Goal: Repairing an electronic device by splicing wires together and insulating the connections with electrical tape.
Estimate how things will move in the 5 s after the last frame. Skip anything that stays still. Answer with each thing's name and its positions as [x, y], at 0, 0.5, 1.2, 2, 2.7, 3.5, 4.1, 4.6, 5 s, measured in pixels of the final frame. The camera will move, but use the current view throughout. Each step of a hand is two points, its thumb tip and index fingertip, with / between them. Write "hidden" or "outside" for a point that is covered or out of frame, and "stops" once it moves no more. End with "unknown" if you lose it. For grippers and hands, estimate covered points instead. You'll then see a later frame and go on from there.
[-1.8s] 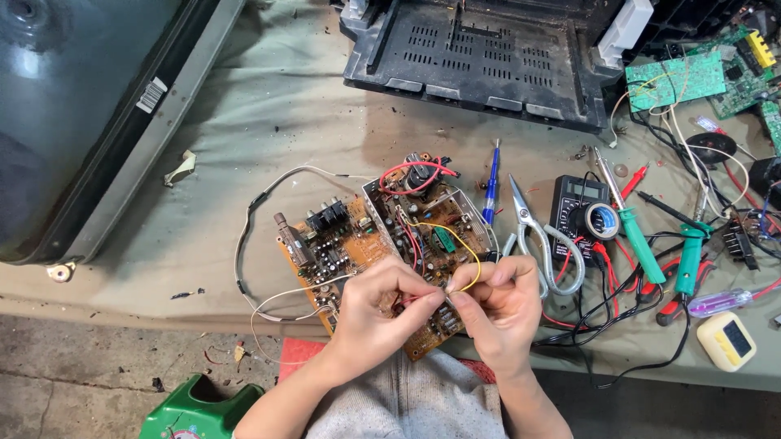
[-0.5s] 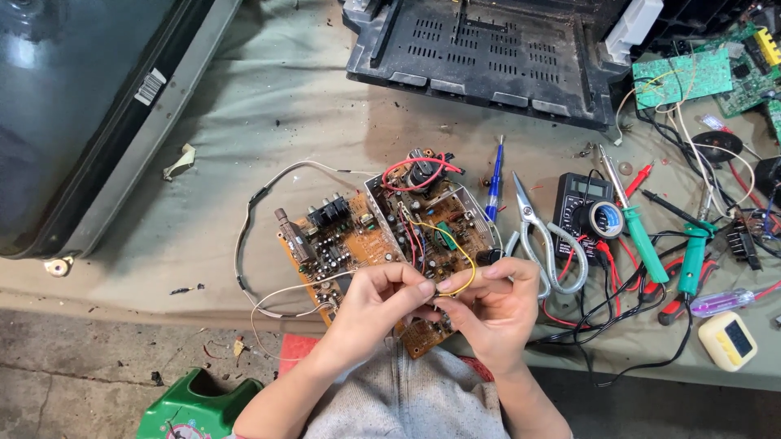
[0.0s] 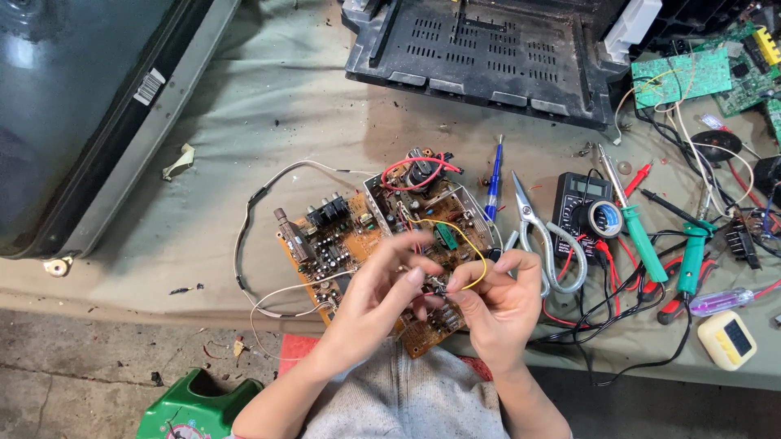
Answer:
spliced yellow and red wires: [478, 254] [481, 251] [482, 255] [475, 261] [471, 263] [468, 267] [475, 262] stops
left hand: [418, 276]/[430, 237] [432, 294]/[438, 289] [437, 288]/[439, 277] [429, 304]/[441, 312] [431, 318]/[435, 317] [430, 324]/[434, 319] [434, 314]/[432, 302] [436, 316]/[436, 300] [434, 306]/[438, 295]
right hand: [457, 292]/[501, 268] [457, 292]/[504, 264] [459, 295]/[511, 270] [462, 299]/[502, 278] [454, 313]/[479, 256] [451, 314]/[494, 265] [463, 323]/[489, 260] [453, 305]/[490, 269] [454, 305]/[484, 267]

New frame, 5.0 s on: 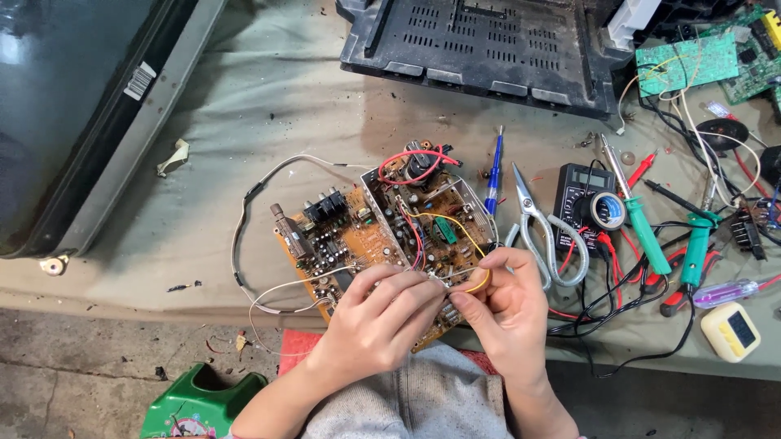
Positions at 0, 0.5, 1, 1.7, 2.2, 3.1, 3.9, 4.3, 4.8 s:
spliced yellow and red wires: [481, 254] [458, 281] [444, 286] [445, 285] [445, 283] [451, 285] [464, 284] [459, 278] [470, 285]
left hand: [433, 302]/[438, 291] [427, 344]/[424, 336] [423, 356]/[428, 352] [422, 352]/[423, 348] [425, 352]/[425, 352] [439, 344]/[436, 339] [438, 340]/[434, 336] [431, 342]/[428, 339] [424, 341]/[430, 312]
right hand: [455, 301]/[485, 262] [455, 326]/[457, 300] [440, 353]/[445, 348] [440, 341]/[443, 343] [448, 341]/[440, 339] [459, 326]/[447, 349] [455, 336]/[460, 333] [450, 334]/[449, 330] [462, 340]/[474, 341]

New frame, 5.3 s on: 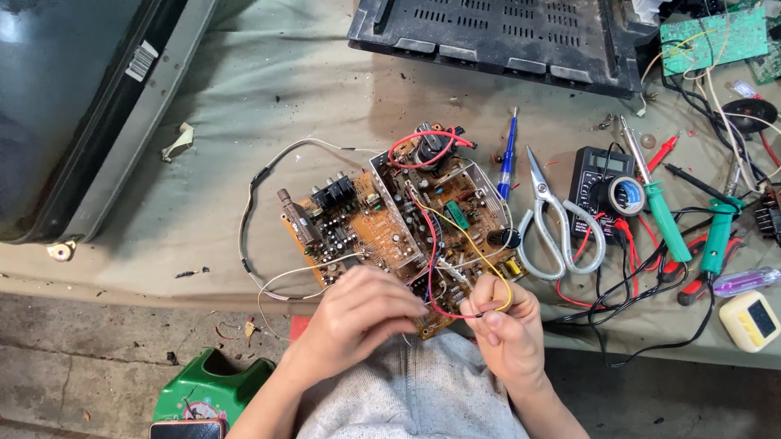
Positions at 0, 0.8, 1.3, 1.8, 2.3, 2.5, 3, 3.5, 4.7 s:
spliced yellow and red wires: [488, 263] [514, 243] [513, 189] [509, 181] [496, 210] [441, 262] [387, 275] [380, 252] [380, 252]
thin blue and orange-red wire pair: [431, 268] [443, 289] [434, 276] [431, 280] [445, 289] [446, 286] [454, 281] [459, 272] [433, 270]
left hand: [416, 329]/[420, 310] [422, 329]/[428, 310] [420, 314]/[422, 301] [426, 333]/[433, 329] [448, 351]/[475, 335] [453, 352]/[477, 337] [456, 344]/[484, 332] [452, 330]/[487, 302] [453, 333]/[461, 319]
right hand: [488, 315]/[491, 318] [559, 275]/[553, 274] [584, 254]/[554, 168] [600, 242]/[581, 144] [612, 315]/[543, 214] [458, 351]/[452, 317] [371, 374]/[358, 352] [343, 380]/[328, 352] [467, 327]/[470, 314]

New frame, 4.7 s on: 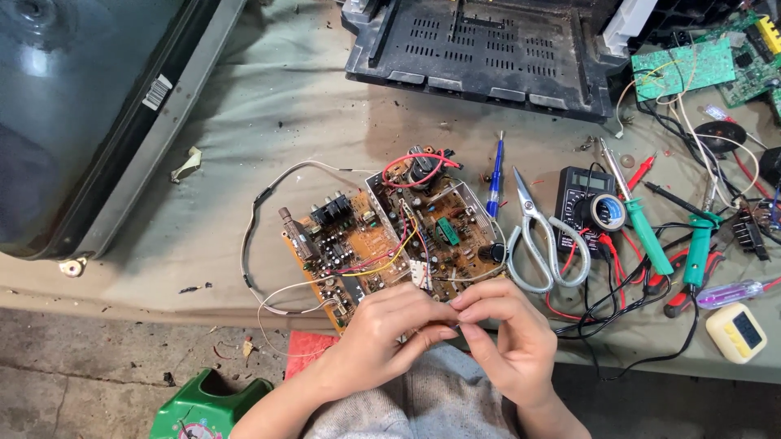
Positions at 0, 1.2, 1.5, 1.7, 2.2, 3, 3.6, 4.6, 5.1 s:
left hand: [448, 334]/[455, 320] [443, 328]/[448, 315] [439, 327]/[444, 314] [439, 325]/[444, 312] [437, 326]/[443, 314] [444, 322]/[443, 312] [441, 321]/[440, 317] [449, 311]/[464, 295] [449, 318]/[461, 302]
right hand: [462, 329]/[464, 316] [456, 329]/[462, 311] [455, 328]/[462, 314] [455, 325]/[460, 310] [461, 325]/[458, 314] [462, 325]/[459, 314] [457, 323]/[460, 313] [476, 306]/[471, 295] [479, 313]/[477, 310]

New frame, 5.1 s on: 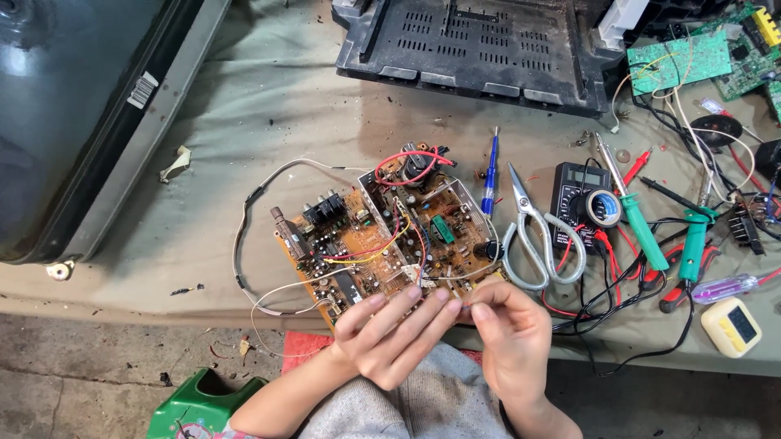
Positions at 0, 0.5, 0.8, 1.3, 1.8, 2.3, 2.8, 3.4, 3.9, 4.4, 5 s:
left hand: [444, 317]/[455, 300] [443, 334]/[439, 330] [445, 320]/[445, 320] [441, 326]/[457, 316] [444, 335]/[445, 330] [443, 320]/[456, 323] [453, 331]/[452, 333] [448, 322]/[449, 320] [439, 326]/[443, 329] [432, 323]/[447, 329] [449, 338]/[442, 334]
right hand: [473, 311]/[472, 308] [452, 333]/[459, 331] [477, 327]/[463, 315] [472, 337]/[469, 328] [477, 324]/[460, 334] [478, 339]/[457, 344] [465, 346]/[453, 353] [462, 336]/[467, 333] [477, 323]/[459, 334] [469, 350]/[459, 346] [470, 334]/[460, 344]

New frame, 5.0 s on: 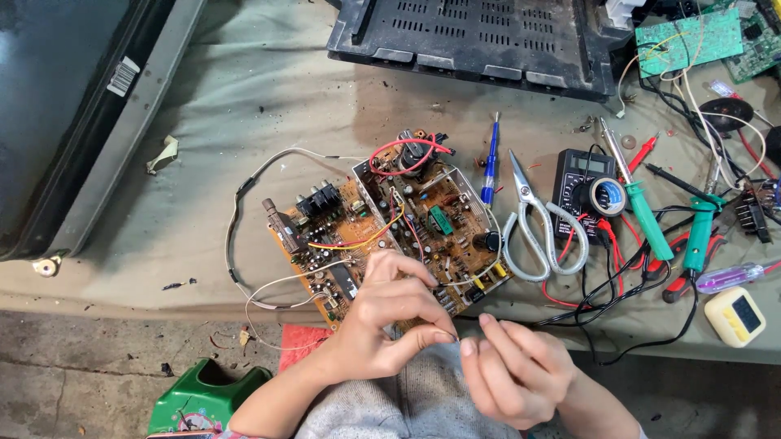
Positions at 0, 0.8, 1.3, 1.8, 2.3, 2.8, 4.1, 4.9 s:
thin blue and orange-red wire pair: [422, 256] [416, 276] [422, 267] [425, 266] [418, 266] [419, 273] [423, 271] [414, 273]
left hand: [451, 340]/[444, 336] [441, 331]/[451, 325] [436, 319]/[455, 322] [431, 326]/[447, 331] [439, 323]/[453, 327] [443, 325]/[453, 328] [441, 332]/[453, 332] [445, 318]/[438, 315]
right hand: [473, 334]/[463, 345] [463, 350]/[463, 337] [461, 343]/[471, 332] [470, 349]/[471, 335] [467, 348]/[461, 345] [468, 354]/[466, 351] [471, 351]/[465, 344] [464, 326]/[472, 326]

